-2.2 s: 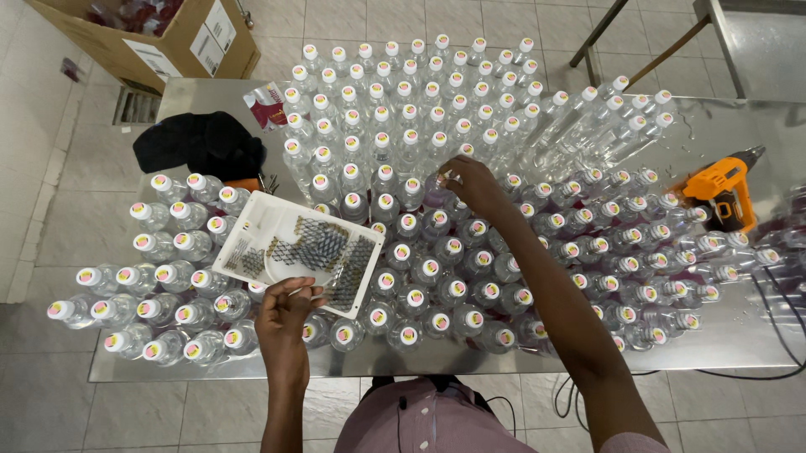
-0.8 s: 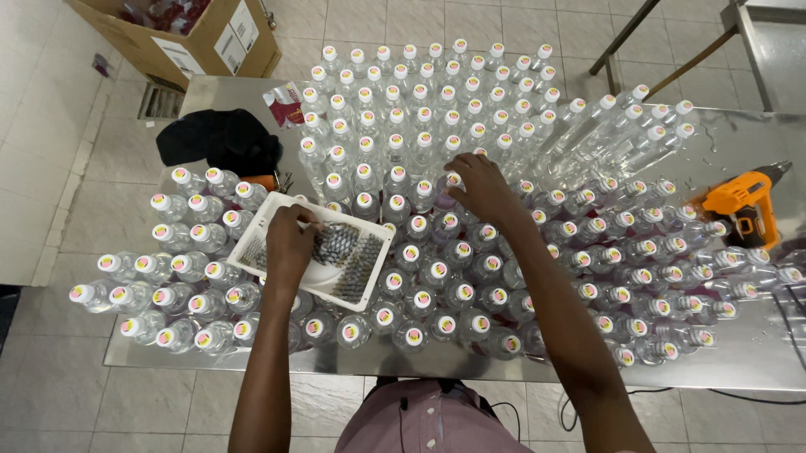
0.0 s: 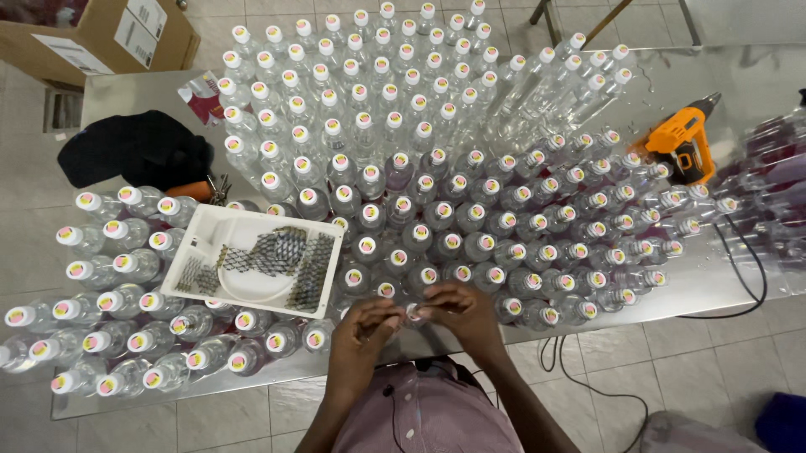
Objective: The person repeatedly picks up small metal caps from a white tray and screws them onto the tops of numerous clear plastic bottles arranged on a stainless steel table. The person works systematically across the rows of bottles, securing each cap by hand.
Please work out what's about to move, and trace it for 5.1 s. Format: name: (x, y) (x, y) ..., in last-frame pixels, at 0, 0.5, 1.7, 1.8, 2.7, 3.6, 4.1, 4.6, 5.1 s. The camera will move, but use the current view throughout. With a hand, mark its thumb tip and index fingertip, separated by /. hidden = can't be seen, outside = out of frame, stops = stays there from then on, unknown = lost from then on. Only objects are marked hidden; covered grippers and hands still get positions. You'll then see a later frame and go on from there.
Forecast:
clear patterned cap seal: (411, 312) (475, 288) (449, 306) (448, 306) (448, 308) hidden hidden hidden hidden
clear patterned cap seal: hidden hidden hidden hidden (229, 247) (405, 333) (442, 301) (409, 317) (416, 310)
clear patterned cap seal: hidden hidden hidden hidden hidden hidden (384, 320) (390, 349) (407, 359)
left hand: (396, 319)/(392, 303) (393, 312)/(396, 300) (370, 302)/(370, 277) (303, 288)/(301, 266) (214, 255)/(210, 242) (400, 325)/(392, 318) (390, 316)/(389, 311) (404, 342)/(399, 303) (421, 356)/(410, 317)
right hand: (419, 311)/(426, 298) (484, 291)/(480, 279) (452, 318)/(446, 297) (451, 319)/(444, 299) (469, 311)/(470, 295) (437, 335)/(444, 321) (462, 301)/(453, 292) (424, 317)/(414, 305) (420, 319)/(418, 294)

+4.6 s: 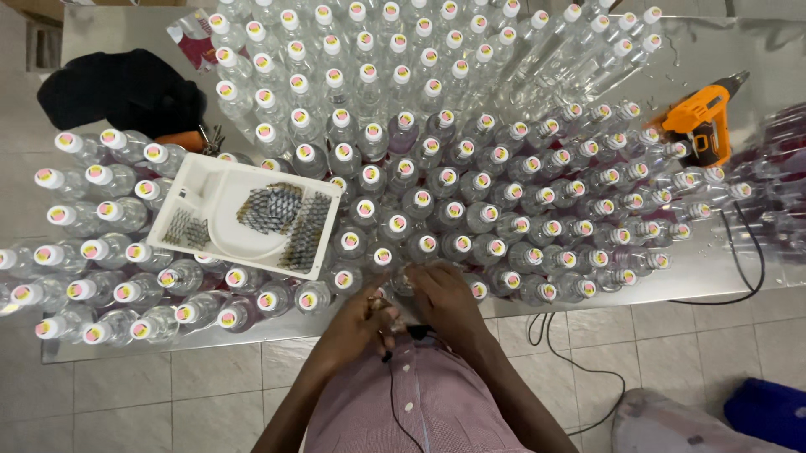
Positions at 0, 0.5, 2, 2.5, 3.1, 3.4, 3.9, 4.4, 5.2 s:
clear patterned cap seal: (382, 315) (398, 325) (408, 266) (393, 217) stops
clear patterned cap seal: hidden hidden hidden hidden hidden hidden hidden (277, 203) (325, 245)
left hand: (396, 309)/(394, 270) (412, 324)/(404, 285) (390, 292)/(384, 275) (337, 296)/(335, 281) (217, 280)/(222, 267) (214, 258)/(218, 238) (279, 217)/(282, 193) (275, 222)/(272, 194) (316, 266)/(319, 256)
right hand: (418, 285)/(409, 273) (414, 287)/(413, 262) (417, 263)/(421, 245) (400, 211)/(388, 197) (394, 233)/(401, 225) (398, 236)/(388, 213) (400, 241)/(398, 218) (402, 248)/(401, 236) (336, 264)/(337, 235)

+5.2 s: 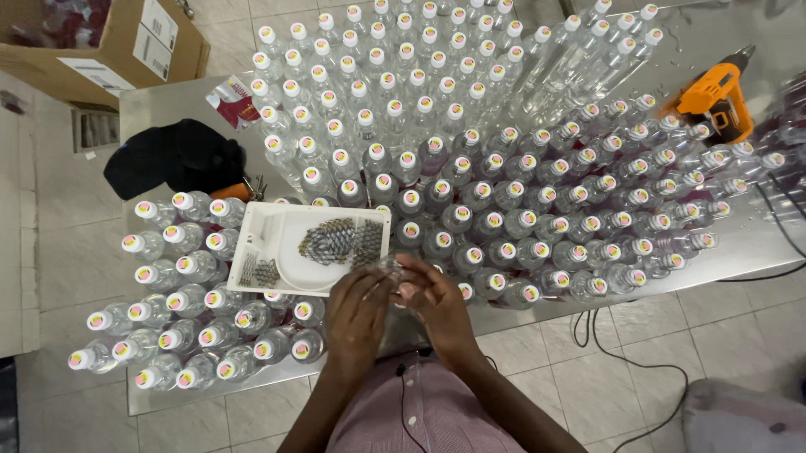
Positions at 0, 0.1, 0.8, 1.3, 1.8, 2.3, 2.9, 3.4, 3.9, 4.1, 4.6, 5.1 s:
clear patterned cap seal: (392, 269) (394, 269) (431, 269) (431, 270) (432, 271) (432, 272) (433, 273) (428, 273) hidden hidden hidden hidden
clear patterned cap seal: hidden hidden hidden hidden hidden hidden hidden (337, 238) (341, 261) (369, 277) (393, 303) (412, 332)
left hand: (388, 289)/(389, 280) (394, 291)/(395, 286) (424, 308)/(413, 274) (438, 299)/(409, 256) (439, 298)/(411, 254) (437, 300)/(415, 256) (419, 308)/(416, 268) (336, 249)/(334, 232) (326, 261)/(332, 244) (353, 274)/(358, 260) (386, 310)/(386, 295) (399, 344)/(407, 319)
right hand: (404, 286)/(398, 259) (405, 288)/(405, 259) (439, 267)/(437, 258) (441, 261)/(436, 248) (435, 270)/(434, 256) (436, 279)/(435, 261) (440, 287)/(434, 265) (442, 287)/(445, 264) (417, 288)/(418, 272) (378, 288)/(391, 259) (393, 297)/(402, 286) (415, 348)/(420, 324)

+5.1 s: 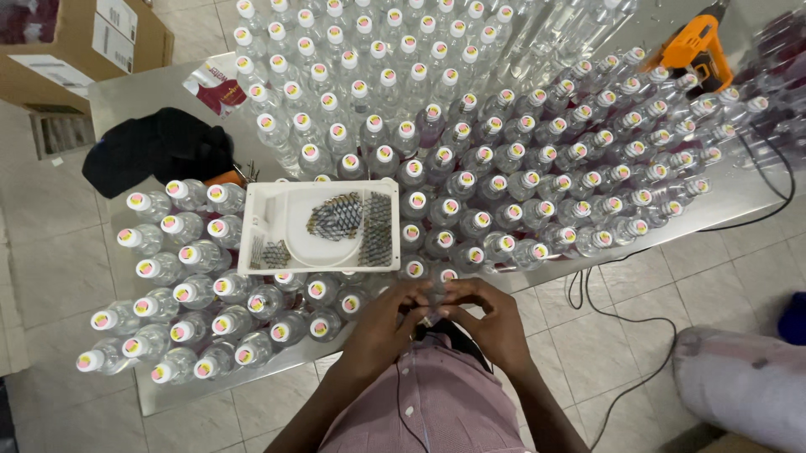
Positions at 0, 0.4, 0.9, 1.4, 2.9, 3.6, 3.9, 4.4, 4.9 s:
white plastic tray: (320, 226) (320, 226) (320, 226) (320, 226) (320, 226) (322, 224) (243, 244) (208, 280) (216, 275)
clear patterned cap seal: (436, 294) (473, 266) (456, 277) (457, 278) (448, 278) hidden hidden hidden hidden
left hand: (425, 307)/(429, 284) (439, 301)/(431, 273) (455, 301)/(433, 266) (457, 301)/(444, 271) (444, 296)/(445, 259) (238, 341)/(234, 326) (130, 383)/(131, 368) (240, 297)/(230, 264) (231, 274)/(231, 267)
right hand: (440, 310)/(443, 287) (483, 269)/(487, 263) (458, 275)/(459, 264) (457, 288)/(463, 281) (449, 295)/(451, 282) (391, 227)/(394, 213) (321, 255)/(319, 237) (258, 311)/(307, 264) (340, 291)/(366, 239)

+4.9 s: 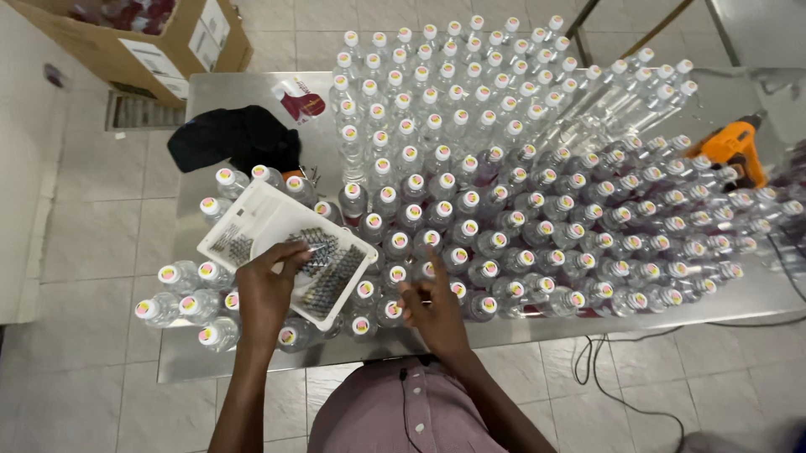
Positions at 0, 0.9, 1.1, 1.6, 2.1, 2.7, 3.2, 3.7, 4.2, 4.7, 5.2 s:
clear patterned cap seal: (315, 254) (459, 280) (471, 285) (489, 223) (474, 149) (472, 159) hidden hidden hidden hidden hidden
clear patterned cap seal: hidden hidden hidden hidden hidden hidden hidden (316, 244) (339, 239) (395, 235) (416, 244)
left hand: (306, 253)/(308, 246) (470, 287)/(453, 251) (472, 300)/(461, 268) (471, 272)/(447, 237) (407, 298)/(384, 268) (390, 289)/(375, 264) (316, 245)/(300, 216) (314, 243)/(306, 214) (341, 243)/(321, 203) (389, 244)/(380, 226) (411, 262)/(404, 244)
right hand: (403, 288)/(432, 247) (465, 284)/(460, 257) (477, 290)/(476, 276) (495, 225)/(495, 216) (480, 147)/(473, 138) (471, 166)/(477, 165) (484, 188)/(487, 175) (497, 216)/(501, 205) (397, 234)/(388, 219) (400, 233)/(399, 224) (421, 241)/(421, 230)

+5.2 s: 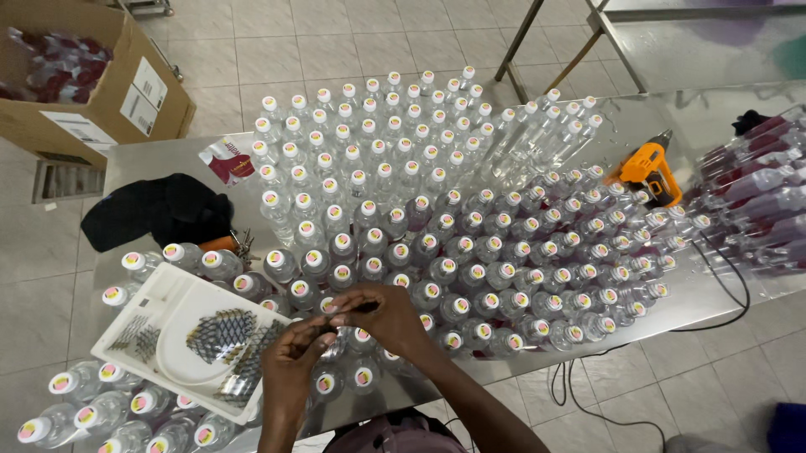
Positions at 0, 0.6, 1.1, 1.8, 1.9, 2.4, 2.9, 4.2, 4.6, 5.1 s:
clear patterned cap seal: (332, 320) (397, 229) (402, 250) hidden hidden hidden hidden hidden hidden hidden
clear patterned cap seal: hidden (326, 345) (331, 350) (340, 351) (345, 347) (373, 331) (401, 258) hidden hidden hidden
clear patterned cap seal: hidden hidden hidden hidden hidden hidden (340, 359) (364, 347) (385, 347) (386, 295)
left hand: (331, 337)/(324, 318) (322, 336)/(314, 322) (327, 343)/(322, 329) (337, 337)/(332, 328) (343, 332)/(341, 325) (370, 344)/(367, 340) (349, 348)/(346, 344) (360, 337)/(360, 338) (377, 356)/(381, 359) (348, 371)/(353, 346)
right hand: (332, 319)/(333, 307) (398, 233)/(393, 221) (402, 253)/(405, 250) (404, 266)/(395, 247) (378, 280)/(378, 278) (375, 330)/(380, 316) (405, 266)/(401, 260) (381, 319)/(376, 304) (387, 353)/(386, 334) (389, 301)/(386, 286)

